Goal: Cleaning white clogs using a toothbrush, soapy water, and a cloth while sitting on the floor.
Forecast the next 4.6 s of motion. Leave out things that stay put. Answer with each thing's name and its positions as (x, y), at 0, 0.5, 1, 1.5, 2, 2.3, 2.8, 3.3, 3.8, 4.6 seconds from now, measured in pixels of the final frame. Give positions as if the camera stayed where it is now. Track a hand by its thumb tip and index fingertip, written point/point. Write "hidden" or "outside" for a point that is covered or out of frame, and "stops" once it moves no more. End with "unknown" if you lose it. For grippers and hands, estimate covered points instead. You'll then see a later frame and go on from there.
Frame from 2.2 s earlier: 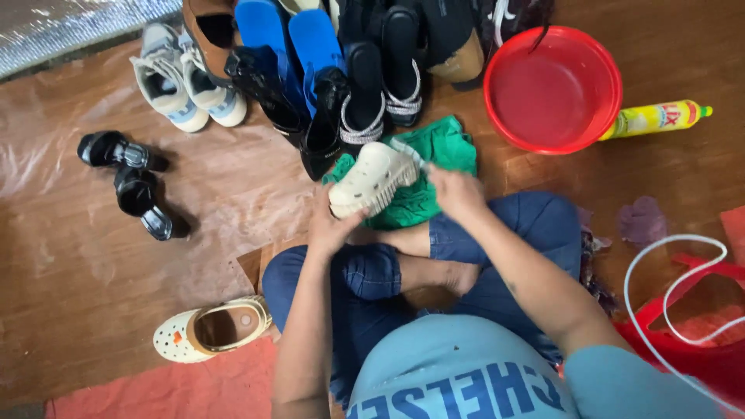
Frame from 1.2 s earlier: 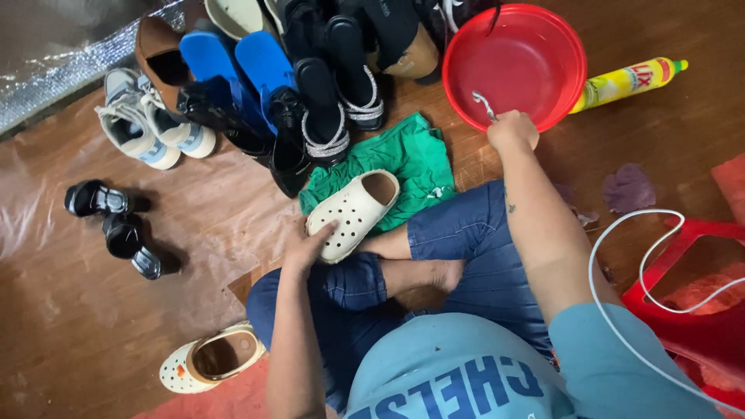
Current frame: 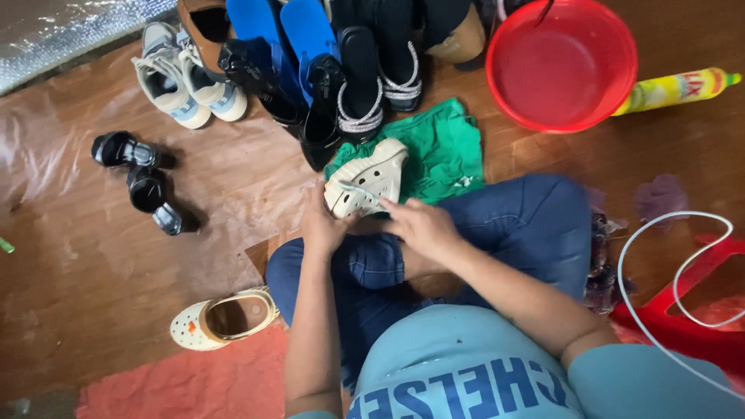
toothbrush: (365, 194) (408, 169) (390, 183) (395, 164) (403, 155) (408, 149) (374, 182) (409, 159) (398, 171) (381, 187)
left hand: (363, 214)/(329, 182) (360, 213)/(325, 183) (357, 207)/(319, 184) (355, 203)/(318, 186) (351, 206)/(313, 187) (352, 208)/(313, 187) (355, 215)/(323, 184) stops
right hand: (391, 228)/(388, 202) (413, 198)/(407, 176) (404, 213)/(392, 185) (417, 198)/(401, 174) (423, 180)/(410, 166) (427, 180)/(412, 164) (401, 218)/(394, 186) (424, 191)/(412, 174) (399, 214)/(402, 182) (398, 215)/(392, 187)

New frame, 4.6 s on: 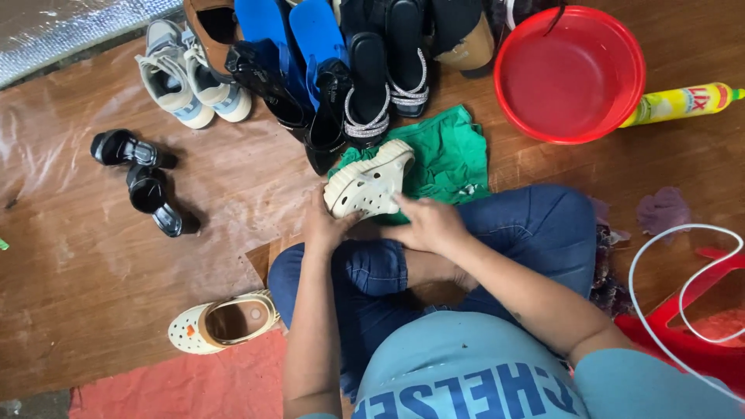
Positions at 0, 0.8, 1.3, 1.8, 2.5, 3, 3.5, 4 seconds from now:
white clog: (368, 182) (354, 180) (352, 174) (365, 185) (371, 183) (372, 180) stops
toothbrush: (385, 190) (407, 181) (401, 156) (422, 158) (450, 160) (529, 103) (518, 98) (520, 96)
left hand: (362, 214)/(327, 184) (340, 186)/(311, 184) (331, 182)/(301, 181) (348, 191)/(322, 176) (347, 185)/(319, 171) (348, 181)/(318, 171) (345, 179)/(308, 173) (338, 176)/(309, 172)
right hand: (401, 218)/(396, 190) (427, 198)/(412, 179) (423, 184)/(411, 178) (393, 195)/(390, 195) (480, 163)/(475, 160) (537, 128)/(538, 114) (535, 123)/(534, 109) (523, 128)/(520, 115)

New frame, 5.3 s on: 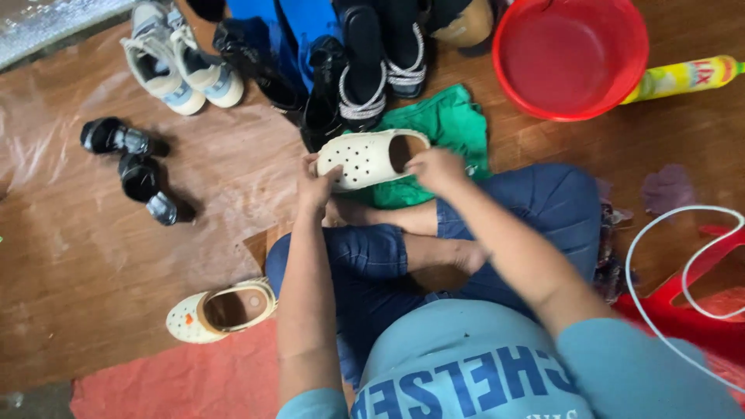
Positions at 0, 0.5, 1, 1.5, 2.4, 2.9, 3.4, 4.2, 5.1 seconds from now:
white clog: (370, 159) (371, 159) (379, 160) (381, 157) (377, 157) (382, 158) (382, 158) (380, 160) (385, 152)
toothbrush: hidden (421, 171) (429, 169) (439, 167) (428, 141) (430, 141) (450, 139) (420, 179) (451, 163)
left hand: (340, 162)/(318, 153) (342, 162)/(321, 152) (351, 165)/(329, 148) (351, 164)/(328, 147) (347, 164)/(324, 151) (350, 165)/(327, 151) (349, 163)/(328, 151) (350, 166)/(329, 147) (358, 164)/(335, 145)
right hand: (419, 167)/(413, 165) (443, 169)/(437, 168) (453, 165)/(448, 165) (469, 161)/(467, 162) (448, 151)/(450, 152) (445, 146)/(444, 144) (478, 144)/(472, 146) (439, 177)/(434, 180) (482, 175)/(488, 178)

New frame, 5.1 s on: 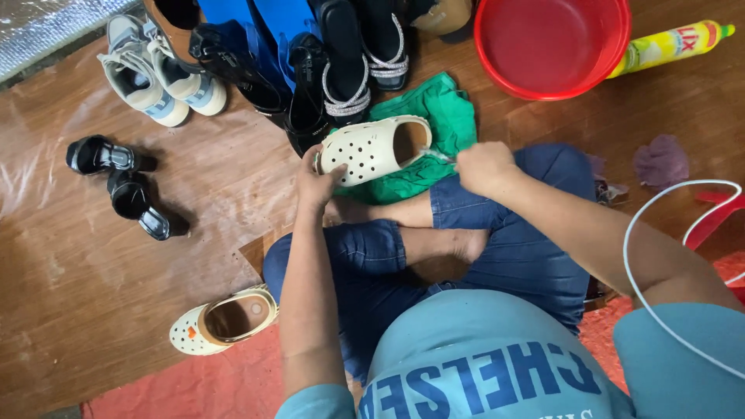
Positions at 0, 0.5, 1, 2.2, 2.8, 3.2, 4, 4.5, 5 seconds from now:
white clog: (372, 149) (375, 151) (368, 152) (372, 160) (374, 154) (372, 157) (375, 159) (365, 156) (369, 165)
toothbrush: (440, 156) (445, 145) (398, 169) (404, 164) (463, 121) (510, 86) (532, 136) stops
dark patterned cloth: (609, 226) (609, 226) (609, 226) (609, 226) (609, 226) (598, 242) (583, 264) (651, 82) (461, 155)
left hand: (346, 163)/(322, 146) (350, 168)/(323, 146) (340, 168)/(317, 148) (350, 178)/(328, 149) (350, 171)/(326, 152) (343, 178)/(319, 160) (355, 182)/(322, 160) (355, 191)/(322, 158) (368, 197)/(327, 161)
right hand: (471, 165)/(478, 168) (468, 155)/(474, 157) (407, 178)/(404, 175) (403, 161)/(402, 169) (403, 156)/(402, 153) (542, 118)/(542, 114) (574, 205)/(577, 199) (661, 96)/(649, 74) (539, 47)/(496, 33)

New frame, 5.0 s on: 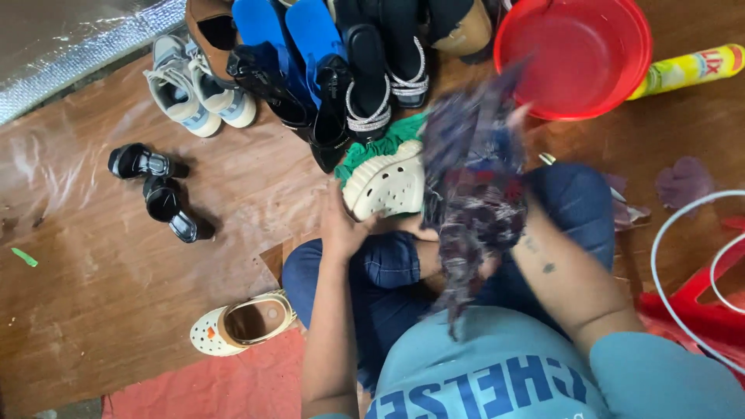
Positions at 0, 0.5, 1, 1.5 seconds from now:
white clog: (384, 184) (402, 170) (379, 192) (389, 192)
dark patterned cloth: (475, 186) (376, 207) (396, 178) (384, 192)
left hand: (382, 215)/(343, 179) (385, 220)/(354, 184) (385, 222)/(357, 193) (379, 226)/(360, 192)
right hand: (556, 77)/(513, 62) (356, 231)/(341, 208) (392, 167)/(393, 160) (376, 190)/(369, 172)

